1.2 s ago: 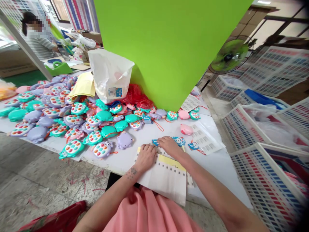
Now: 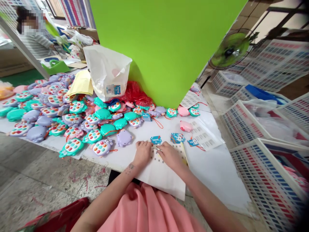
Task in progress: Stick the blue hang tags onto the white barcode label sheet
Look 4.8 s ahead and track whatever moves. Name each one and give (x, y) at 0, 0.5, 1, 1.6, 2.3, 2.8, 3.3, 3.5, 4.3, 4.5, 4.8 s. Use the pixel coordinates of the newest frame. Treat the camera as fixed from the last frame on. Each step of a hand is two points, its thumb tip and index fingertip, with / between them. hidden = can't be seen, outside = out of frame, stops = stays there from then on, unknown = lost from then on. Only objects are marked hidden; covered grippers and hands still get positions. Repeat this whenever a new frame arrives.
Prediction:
blue hang tag: (156, 140) (156, 140) (156, 140) (156, 139) (155, 138) (155, 139) (156, 140) (159, 141) (178, 136) stops
left hand: (150, 148)/(153, 146) (152, 148)/(153, 150) (154, 150)/(155, 150) (153, 150)/(157, 148) (154, 150)/(159, 143) (153, 149)/(155, 148) (153, 150)/(154, 150) (154, 149)/(154, 150) (150, 148)/(151, 149) stops
right hand: (159, 149)/(157, 147) (159, 155)/(157, 153) (163, 139)/(161, 141) (159, 137)/(159, 138) (158, 139)/(159, 133) (160, 139)/(158, 135) (160, 145)/(157, 143) (161, 145)/(160, 145) (164, 146)/(161, 144) (157, 151)/(155, 147) (156, 154)/(153, 149)

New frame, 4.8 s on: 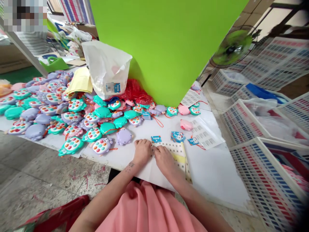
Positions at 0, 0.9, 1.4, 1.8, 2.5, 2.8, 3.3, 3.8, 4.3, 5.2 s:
left hand: (150, 146)/(150, 147) (155, 148)/(158, 141) (152, 148)/(158, 141) (153, 148)/(159, 140) (153, 148)/(159, 140) (152, 146)/(157, 140) (140, 136)/(141, 134) (141, 136)/(143, 134) (143, 137)/(145, 135) (144, 137)/(146, 135)
right hand: (156, 153)/(152, 148) (160, 135)/(159, 137) (159, 135)/(159, 137) (159, 135)/(158, 137) (157, 137)/(157, 130) (161, 133)/(158, 130) (152, 150)/(149, 146) (151, 151)/(149, 147) (151, 150)/(149, 147) (151, 150)/(149, 150)

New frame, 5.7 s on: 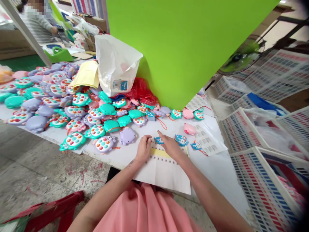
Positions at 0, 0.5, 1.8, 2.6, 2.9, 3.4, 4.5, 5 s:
blue hang tag: (159, 140) (158, 141) (182, 139) stops
left hand: (149, 139)/(151, 137) (150, 140)/(152, 138) (158, 149)/(162, 147) (157, 148)/(162, 146) (158, 148)/(162, 146) (156, 148)/(162, 145) (154, 148)/(158, 143) (154, 148)/(159, 143)
right hand: (162, 143)/(158, 131) (165, 144)/(156, 137) (168, 140)/(167, 142) (166, 141)/(166, 142) (166, 141)/(166, 142) (164, 142)/(164, 139) (167, 145)/(163, 142) (168, 146)/(165, 146)

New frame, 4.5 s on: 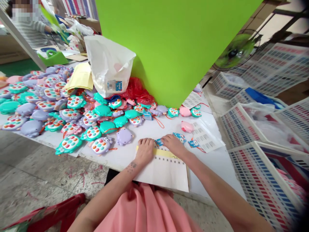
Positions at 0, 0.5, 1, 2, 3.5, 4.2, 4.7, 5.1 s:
blue hang tag: (160, 142) (161, 142) (176, 136) (179, 137) stops
left hand: (151, 148)/(155, 142) (151, 147)/(156, 143) (146, 140)/(149, 138) (139, 136)/(142, 135) (165, 155)/(164, 144) (158, 148)/(160, 144) (147, 138)/(149, 136) (148, 139)/(149, 137)
right hand: (164, 144)/(160, 141) (165, 145)/(162, 145) (173, 143)/(170, 141) (150, 147)/(148, 148) (164, 139)/(163, 141) (164, 138)/(163, 134) (163, 143)/(164, 140) (164, 142)/(165, 141)

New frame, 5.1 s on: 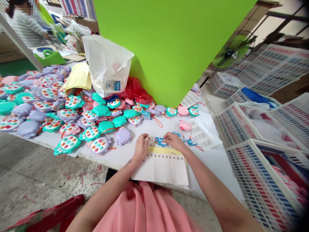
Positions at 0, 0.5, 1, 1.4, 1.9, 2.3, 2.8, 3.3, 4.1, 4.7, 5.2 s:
white label sheet with yellow strip: (160, 164) (160, 164) (161, 163) (159, 162) (159, 161) (155, 155) (160, 165) stops
blue hang tag: (161, 140) (175, 135) (179, 137) stops
left hand: (147, 138)/(148, 136) (147, 138)/(148, 136) (137, 135)/(142, 134) (131, 135)/(138, 133) (130, 136)/(136, 134) (158, 147)/(159, 144) (159, 153)/(161, 147) (159, 153)/(162, 148) (163, 155)/(164, 146) (161, 152)/(163, 147) (160, 152)/(161, 149)
right hand: (163, 141)/(164, 140) (176, 134)/(176, 133) (160, 143)/(158, 142) (144, 150)/(142, 145) (147, 144)/(146, 145) (165, 135)/(164, 136) (165, 136)/(164, 137) (165, 140)/(164, 142) (165, 141)/(164, 142) (164, 141)/(166, 137) (163, 146)/(164, 140)

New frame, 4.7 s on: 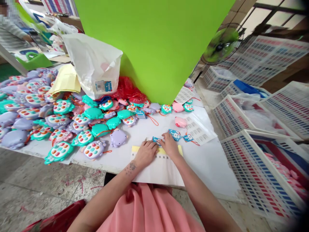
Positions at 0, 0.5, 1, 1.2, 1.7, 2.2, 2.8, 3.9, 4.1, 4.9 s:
white label sheet with yellow strip: (158, 164) (158, 164) (158, 164) (158, 164) (158, 165) (156, 165) (155, 164) (161, 172) (157, 172) (152, 172)
blue hang tag: (157, 140) (157, 140) (159, 139) (160, 138) (171, 133) (174, 134) stops
left hand: (158, 150)/(159, 146) (157, 150)/(158, 147) (155, 148)/(156, 148) (152, 145)/(153, 140) (149, 142)/(150, 140) (141, 137)/(144, 134) (133, 151)/(130, 150) (137, 160)/(134, 155) (135, 160)/(135, 156) (127, 160)/(128, 159)
right hand: (160, 139)/(162, 135) (160, 144)/(160, 139) (161, 140)/(162, 139) (162, 139)/(162, 138) (174, 133)/(172, 131) (156, 154)/(155, 153) (168, 157)/(165, 155) (182, 160)/(180, 156) (180, 162)/(177, 160) (175, 162)/(173, 158)

